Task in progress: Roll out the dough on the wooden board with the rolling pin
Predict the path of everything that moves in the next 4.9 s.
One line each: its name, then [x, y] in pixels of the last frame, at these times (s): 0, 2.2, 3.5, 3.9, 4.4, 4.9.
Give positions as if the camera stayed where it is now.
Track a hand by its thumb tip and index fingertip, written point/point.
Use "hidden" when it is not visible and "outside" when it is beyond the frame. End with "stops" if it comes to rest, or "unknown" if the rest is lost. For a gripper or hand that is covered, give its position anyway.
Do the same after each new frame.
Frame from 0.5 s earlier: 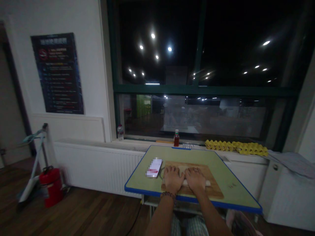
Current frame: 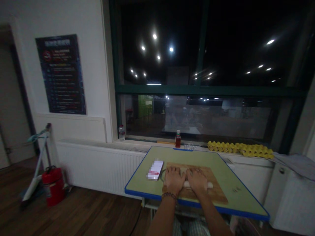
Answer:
wooden rolling pin: [187, 184] [186, 179] [185, 175] stops
left hand: [183, 173]/[179, 172] [184, 167]/[180, 166] [183, 160]/[181, 160] stops
right hand: [189, 171]/[190, 173] [188, 168]/[189, 169] [188, 162]/[189, 164] stops

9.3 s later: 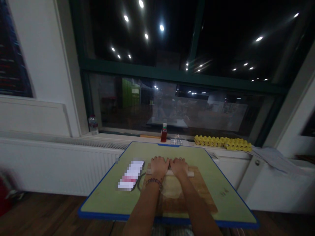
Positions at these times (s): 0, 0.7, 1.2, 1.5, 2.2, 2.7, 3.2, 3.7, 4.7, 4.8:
wooden rolling pin: [170, 172] [170, 172] [170, 171] [169, 170] [169, 169] [169, 168] [169, 169] [169, 169] [171, 178] [171, 179]
left hand: [168, 158]/[163, 163] [168, 159]/[166, 158] [169, 159]/[165, 160] [168, 157]/[164, 159] [166, 154]/[164, 157] [166, 153]/[163, 155] [166, 153]/[163, 156] [167, 156]/[163, 158] [169, 174]/[165, 167] [169, 175]/[165, 168]
right hand: [172, 160]/[174, 163] [171, 161]/[169, 160] [171, 161]/[169, 160] [171, 159]/[169, 159] [171, 155]/[170, 157] [170, 154]/[170, 155] [171, 153]/[171, 155] [171, 155]/[172, 157] [173, 172]/[173, 170] [173, 173]/[173, 170]

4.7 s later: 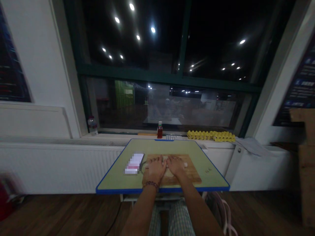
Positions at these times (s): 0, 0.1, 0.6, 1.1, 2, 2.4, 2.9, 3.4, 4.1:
left hand: [165, 160]/[161, 157] [165, 161]/[161, 157] [165, 164]/[162, 160] [165, 161]/[162, 160] [164, 156]/[162, 156] [164, 155]/[162, 155] [164, 155]/[162, 156] [163, 155]/[163, 156] [163, 153]/[163, 151]

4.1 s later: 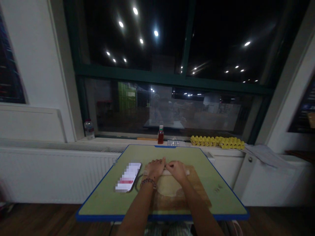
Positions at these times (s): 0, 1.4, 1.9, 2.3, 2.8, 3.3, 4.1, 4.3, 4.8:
wooden rolling pin: [166, 172] [167, 174] [168, 175] [168, 175] [168, 175] [167, 177] [168, 182] [169, 182] [169, 187]
left hand: [164, 163]/[164, 160] [165, 167]/[165, 167] [168, 169]/[167, 169] [168, 173]/[168, 171] [168, 175]/[168, 173] [169, 181]/[170, 173] [167, 193]/[172, 180] [167, 195]/[172, 182] [162, 178]/[164, 176]
right hand: [166, 163]/[167, 169] [168, 167]/[166, 166] [168, 163]/[165, 165] [168, 162]/[165, 164] [170, 167]/[167, 169] [170, 169]/[169, 170] [172, 177]/[169, 171] [172, 182]/[169, 174] [178, 191]/[170, 182]

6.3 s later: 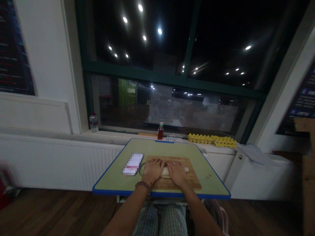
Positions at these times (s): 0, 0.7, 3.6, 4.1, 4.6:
left hand: [163, 164]/[162, 164] [161, 158]/[161, 157] [167, 158]/[165, 156] [167, 164]/[165, 156] [166, 163]/[163, 158]
right hand: [169, 165]/[166, 166] [168, 159]/[166, 159] [168, 157]/[168, 156] [171, 161]/[172, 158] unknown

